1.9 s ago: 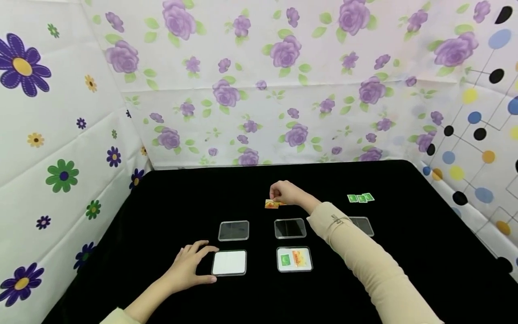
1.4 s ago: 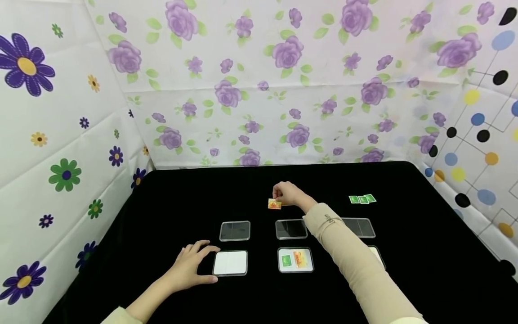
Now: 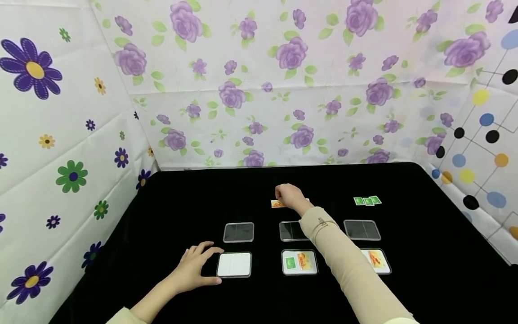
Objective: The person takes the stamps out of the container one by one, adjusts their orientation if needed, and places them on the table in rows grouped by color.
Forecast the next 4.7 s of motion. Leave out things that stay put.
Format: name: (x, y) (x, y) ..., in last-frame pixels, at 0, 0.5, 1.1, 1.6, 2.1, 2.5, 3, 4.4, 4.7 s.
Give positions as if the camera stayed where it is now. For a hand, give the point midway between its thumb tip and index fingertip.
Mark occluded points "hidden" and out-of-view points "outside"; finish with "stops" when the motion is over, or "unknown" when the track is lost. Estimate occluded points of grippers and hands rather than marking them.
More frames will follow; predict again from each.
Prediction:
left hand: (221, 263) (220, 262) (221, 262) (220, 262) (220, 262) (221, 261) (223, 260) (284, 254) (284, 258)
right hand: (276, 197) (278, 197) (281, 197) (286, 197) (293, 200) (297, 205) (309, 211) (310, 242) (303, 246)

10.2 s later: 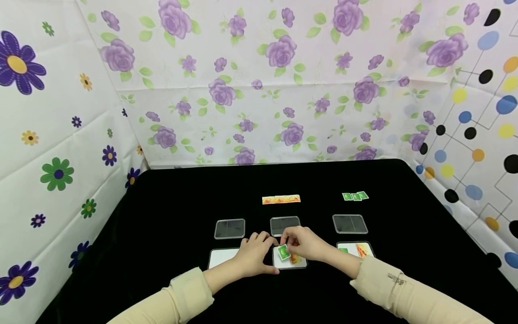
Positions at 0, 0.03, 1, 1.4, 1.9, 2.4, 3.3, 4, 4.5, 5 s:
green stamp: (284, 252) (284, 252) (293, 239) (300, 232) (306, 225) (315, 215) (333, 199) (340, 195) stops
right hand: (282, 244) (282, 244) (290, 233) (297, 227) (303, 220) (311, 211) (329, 195) (336, 192) stops

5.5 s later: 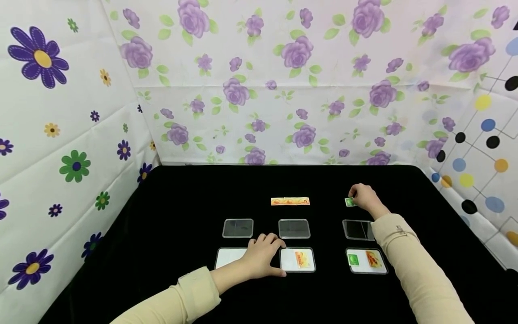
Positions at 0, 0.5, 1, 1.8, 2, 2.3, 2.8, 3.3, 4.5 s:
right hand: (347, 198) (346, 198) (349, 200) (346, 203) (344, 204) (341, 206) (333, 211) (324, 219) (314, 237)

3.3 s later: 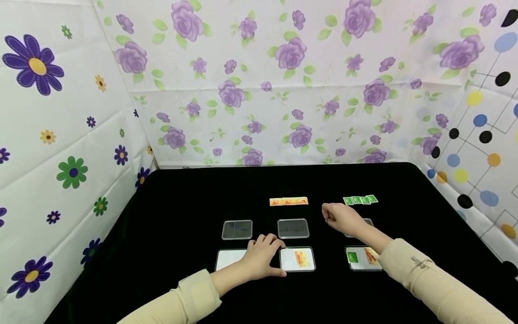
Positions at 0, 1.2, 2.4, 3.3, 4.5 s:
right hand: (322, 218) (312, 236) (302, 249) (299, 252) (295, 248)

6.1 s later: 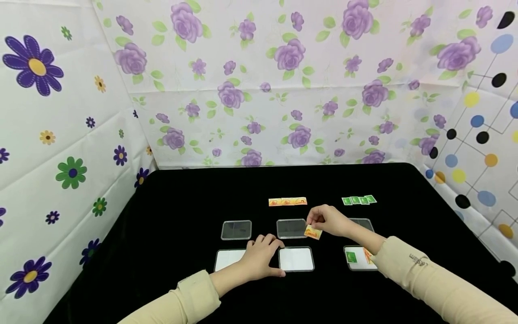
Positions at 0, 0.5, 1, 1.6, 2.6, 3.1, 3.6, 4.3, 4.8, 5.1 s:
orange stamp: (313, 232) (316, 220) (316, 209) (314, 201) stops
right hand: (306, 225) (309, 214) (308, 202) (306, 195) (306, 194) (304, 194) (304, 195) (306, 192) (315, 195) (319, 197)

